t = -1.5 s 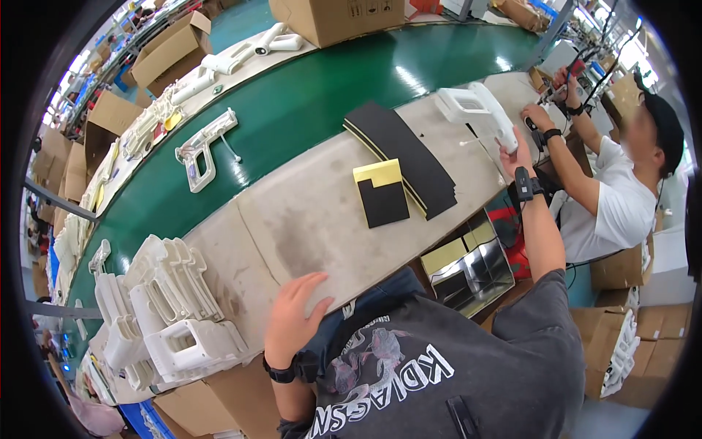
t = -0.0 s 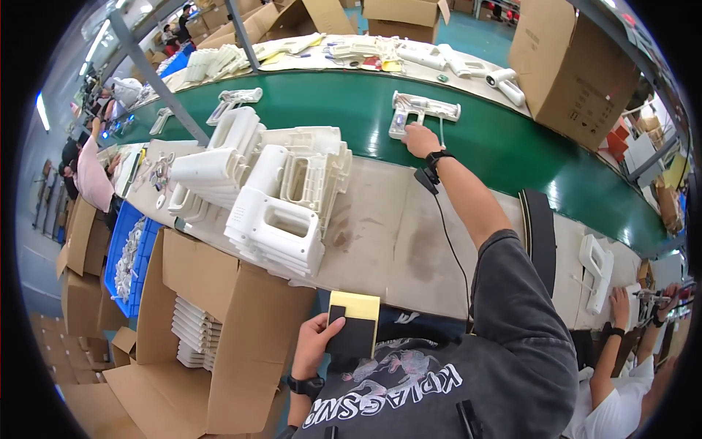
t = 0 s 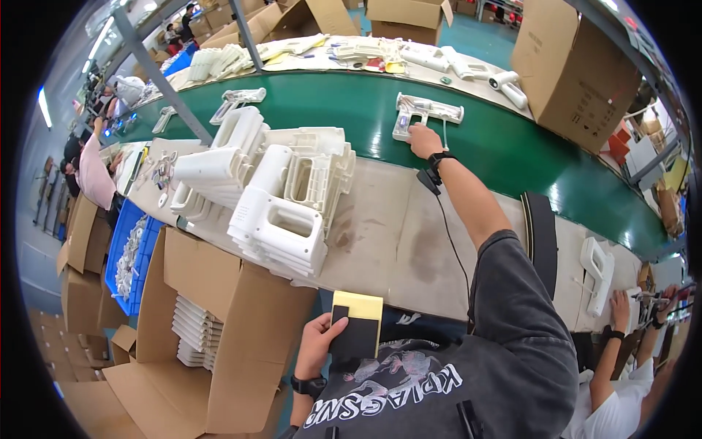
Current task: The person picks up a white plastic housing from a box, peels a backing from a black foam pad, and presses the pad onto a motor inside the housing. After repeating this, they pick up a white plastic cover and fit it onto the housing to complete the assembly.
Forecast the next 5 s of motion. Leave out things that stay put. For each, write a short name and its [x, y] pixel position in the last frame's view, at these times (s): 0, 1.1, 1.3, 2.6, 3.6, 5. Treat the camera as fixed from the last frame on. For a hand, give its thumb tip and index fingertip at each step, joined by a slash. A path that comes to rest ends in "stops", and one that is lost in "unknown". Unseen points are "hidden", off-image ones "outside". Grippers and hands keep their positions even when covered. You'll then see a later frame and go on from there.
black foam sheet with yellow backing: [355, 324] [401, 298] [391, 297] [377, 313] [387, 278] [419, 233]
white housing with motor: [423, 113] [437, 242] [431, 244] stops
small black foam pad: hidden hidden hidden [443, 226] [440, 229] [432, 243]
left hand: [344, 320]/[347, 317] [381, 292]/[387, 286] [384, 296]/[384, 289] [370, 315]/[371, 310] [373, 282]/[371, 262] [425, 252]/[419, 231]
right hand: [407, 140]/[408, 135] [412, 303]/[413, 293] [430, 285]/[425, 275] [444, 233]/[445, 220] [458, 237]/[454, 224] [434, 252]/[443, 214]

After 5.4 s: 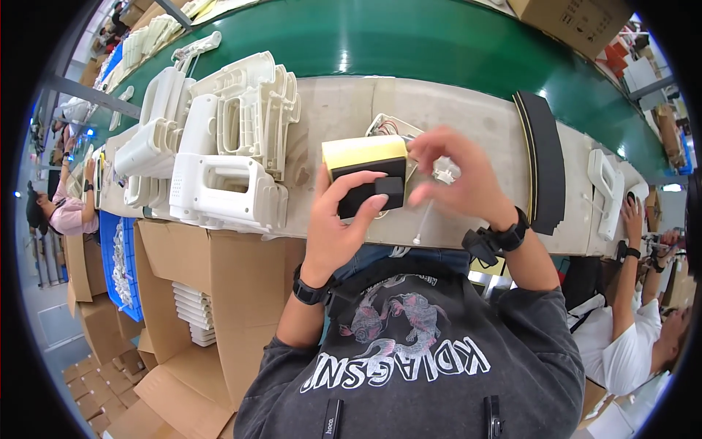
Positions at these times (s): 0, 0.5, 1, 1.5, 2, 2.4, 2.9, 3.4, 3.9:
black foam sheet with yellow backing: [365, 172] [366, 188] [372, 193] [375, 194] [374, 194] [371, 192] [376, 199] [372, 190] [326, 200]
white housing with motor: [399, 138] [409, 153] [410, 155] [413, 158] [413, 158] [414, 159] [412, 161] [413, 168] [413, 168]
small black foam pad: [388, 187] [377, 204] [383, 203] [388, 202] [387, 200] [385, 197] [389, 206] [395, 212] [418, 150]
left hand: [381, 200]/[375, 174] [370, 213]/[370, 196] [378, 212]/[378, 198] [382, 211]/[380, 197] [382, 210]/[379, 196] [382, 208]/[378, 195] [383, 215]/[380, 201] [389, 223]/[383, 200] [349, 215]/[334, 193]
right hand: [409, 193]/[411, 149] [423, 154]/[424, 136] [425, 149]/[431, 133] [428, 151]/[424, 142] [426, 153]/[426, 144] [428, 152]/[428, 150] [427, 151]/[423, 143] [409, 222]/[401, 197] [424, 160]/[422, 145]

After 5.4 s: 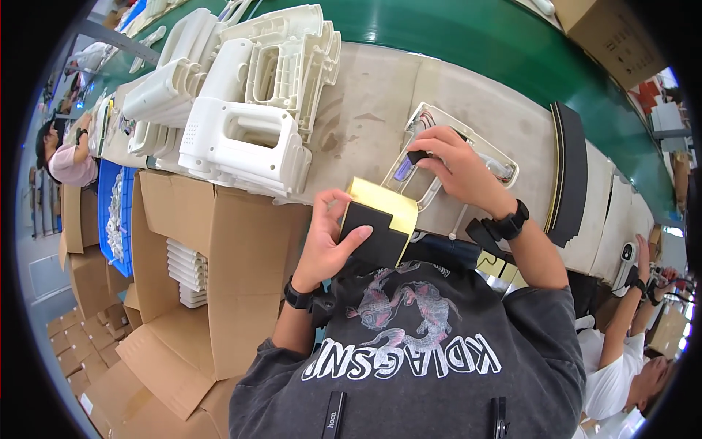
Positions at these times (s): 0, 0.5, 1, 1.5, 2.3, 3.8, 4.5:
black foam sheet with yellow backing: [377, 223] [380, 228] [519, 201] [555, 173] stops
white plastic cover: [228, 116] [228, 116] [228, 116] [228, 118] [463, 153] [467, 154] [460, 151]
small black foam pad: [417, 156] [405, 168] [403, 166] [403, 166] hidden hidden hidden
left hand: [367, 229]/[347, 197] [371, 234]/[354, 202] [369, 207]/[352, 171] [224, 125]/[187, 97] [435, 152]/[480, 121] [434, 161]/[470, 124] [432, 167]/[458, 120]
right hand: [423, 166]/[411, 153] [416, 175]/[398, 161] [538, 195]/[531, 163] [572, 157]/[577, 139] [494, 189]/[508, 146] [501, 186]/[509, 144] [499, 177]/[496, 137]

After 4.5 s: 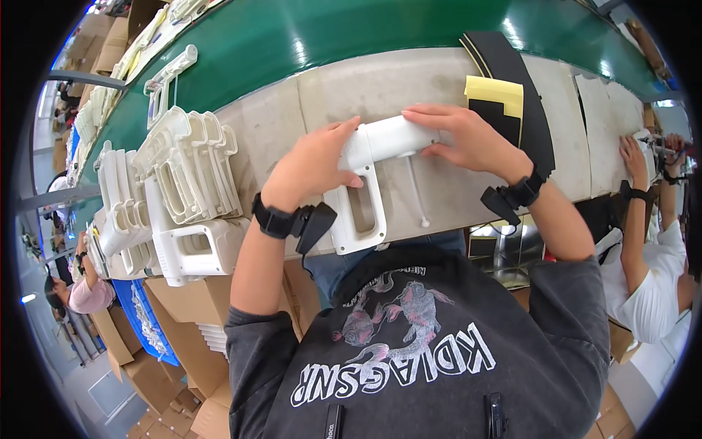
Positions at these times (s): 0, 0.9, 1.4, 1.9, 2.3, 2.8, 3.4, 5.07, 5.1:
black foam sheet with yellow backing: [494, 109] [494, 109] [494, 109] [494, 109] [494, 109] [494, 109] [384, 165] [336, 207] [337, 208]
white housing with motor: [375, 160] [406, 220] [409, 251] [512, 132] [599, 108] [608, 113] [608, 113] hidden hidden
white housing with motor: [168, 77] [168, 77] [168, 77] [168, 77] [168, 77] [168, 77] [168, 77] [191, 61] [191, 61]
white plastic cover: [373, 150] [388, 218] [391, 251] [510, 117] [603, 104] [611, 110] [611, 110] hidden hidden
left hand: [355, 180]/[359, 119] [394, 257]/[359, 201] [416, 280]/[391, 226] [376, 240]/[360, 187] [363, 231]/[366, 205] [369, 227]/[373, 207] [360, 221]/[346, 189] [323, 218]/[318, 203] [324, 219]/[318, 204]
right hand: [432, 150]/[406, 114] [413, 207]/[390, 150] [411, 251]/[396, 202] [592, 105]/[574, 90] [622, 139]/[616, 134] [599, 127]/[607, 127] [413, 154]/[402, 111] [194, 99]/[193, 92] [194, 98]/[193, 92]

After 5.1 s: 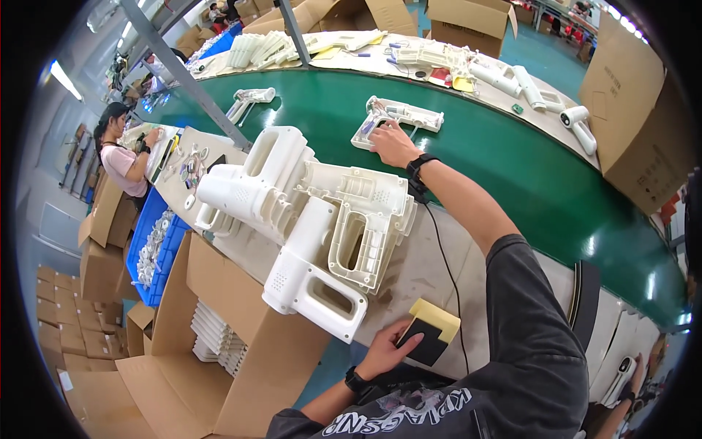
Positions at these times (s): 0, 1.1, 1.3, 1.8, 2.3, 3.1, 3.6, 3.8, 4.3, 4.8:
black foam sheet with yellow backing: [428, 333] [418, 361] [434, 357] [441, 356] [429, 347] [410, 355] [421, 350] [425, 348] [419, 371] [412, 365]
white housing with motor: [395, 117] [486, 289] [484, 295] stops
small black foam pad: hidden hidden hidden hidden [445, 359] [498, 282] [490, 284] stops
small black foam pad: hidden hidden hidden hidden hidden hidden hidden [428, 356] [434, 372] [452, 313]
left hand: [419, 337]/[419, 322] [405, 357]/[404, 352] [429, 365]/[420, 355] [435, 364]/[430, 355] [431, 352]/[428, 348] [400, 352]/[402, 347] [411, 353]/[414, 349] [421, 360]/[418, 356] [421, 372]/[421, 364] [398, 353]/[403, 353]
right hand: [372, 149]/[374, 142] [456, 342]/[457, 332] [457, 343]/[454, 333] [457, 342]/[454, 331] [450, 364]/[454, 353] [500, 288]/[500, 278] [486, 311]/[487, 296] [436, 371]/[441, 352] [436, 377]/[432, 363] [461, 316]/[450, 311]

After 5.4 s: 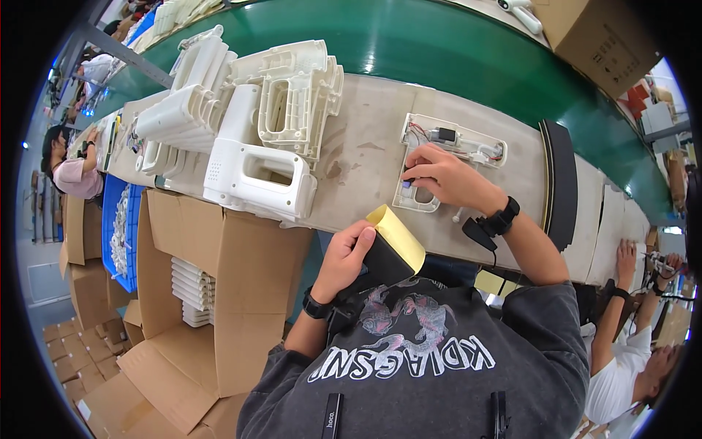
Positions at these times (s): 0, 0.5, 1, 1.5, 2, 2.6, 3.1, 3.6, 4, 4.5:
black foam sheet with yellow backing: [392, 247] [408, 218] [414, 243] [516, 204] [510, 210] [514, 205] stops
white housing with motor: [441, 148] [441, 148] [441, 148] [441, 148] [441, 148] [441, 148] [441, 148] [441, 148] [441, 148] [452, 160]
white plastic cover: [292, 83] [292, 83] [292, 83] [292, 83] [282, 59] [454, 143] [447, 144] [450, 145] [446, 145] [451, 151]
left hand: [371, 230]/[379, 231] [398, 231]/[395, 228] [404, 245]/[403, 243] [290, 132]/[251, 105] [308, 97]/[275, 73] [404, 194]/[407, 184] [427, 140]/[425, 110] [427, 145]/[433, 118] [423, 145]/[427, 113] [434, 156]/[427, 108]
right hand: [419, 184]/[409, 180] [419, 183]/[409, 175] [432, 239]/[423, 181] [521, 204]/[529, 171] [506, 199]/[512, 173] [502, 174]/[512, 130] [487, 166]/[491, 129] [488, 169]/[492, 132] [489, 161]/[487, 129] [499, 169]/[503, 136]

